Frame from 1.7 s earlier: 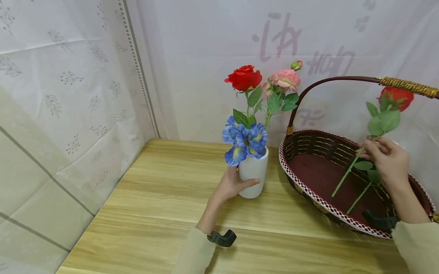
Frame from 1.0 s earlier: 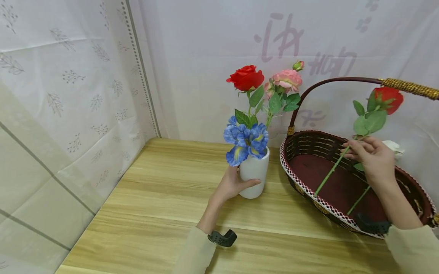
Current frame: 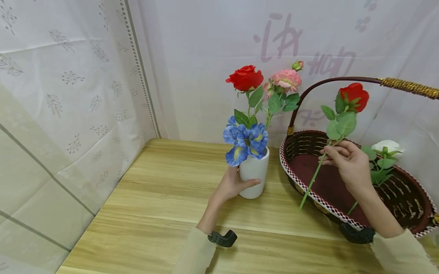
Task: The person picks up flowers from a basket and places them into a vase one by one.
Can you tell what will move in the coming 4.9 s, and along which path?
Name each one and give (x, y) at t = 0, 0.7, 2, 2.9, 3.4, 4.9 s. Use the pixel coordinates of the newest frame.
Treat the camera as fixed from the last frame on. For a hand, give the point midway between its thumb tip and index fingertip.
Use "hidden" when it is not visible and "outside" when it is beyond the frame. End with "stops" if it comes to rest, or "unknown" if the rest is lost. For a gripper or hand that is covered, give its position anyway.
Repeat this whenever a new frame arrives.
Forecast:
red rose with leafy stem: (338, 129) (326, 131) (334, 86) (344, 76) (322, 88) (297, 111)
right hand: (324, 148) (311, 150) (315, 108) (314, 92) (297, 104) (275, 130)

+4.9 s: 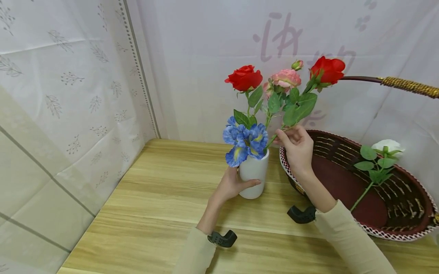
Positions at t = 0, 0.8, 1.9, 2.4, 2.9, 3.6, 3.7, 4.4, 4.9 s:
red rose with leafy stem: (296, 111) (290, 113) (284, 117) (284, 117) (281, 118) stops
right hand: (275, 130) (268, 136) (263, 143) (263, 144) (265, 144) (277, 150) (278, 152) (301, 155) (324, 157)

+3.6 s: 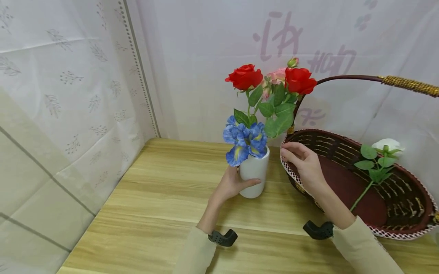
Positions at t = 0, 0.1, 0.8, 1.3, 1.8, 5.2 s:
right hand: (278, 150) (278, 151) (302, 154) (324, 156) (347, 162) (369, 175)

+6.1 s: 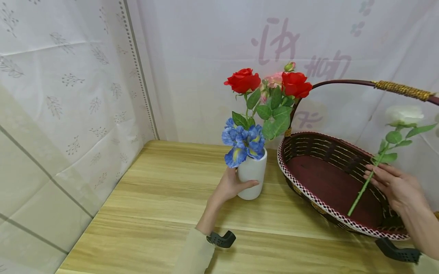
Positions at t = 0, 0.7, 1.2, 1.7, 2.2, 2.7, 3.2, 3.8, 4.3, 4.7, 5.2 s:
white rose with leafy stem: (381, 157) (369, 151) (351, 151) (328, 150) (316, 143) (312, 130) (315, 119) (320, 106) (331, 102) (322, 104) (310, 115)
right hand: (374, 163) (359, 163) (339, 166) (320, 166) (306, 160) (301, 148) (305, 134) (306, 122) (310, 115) (300, 117) (285, 129)

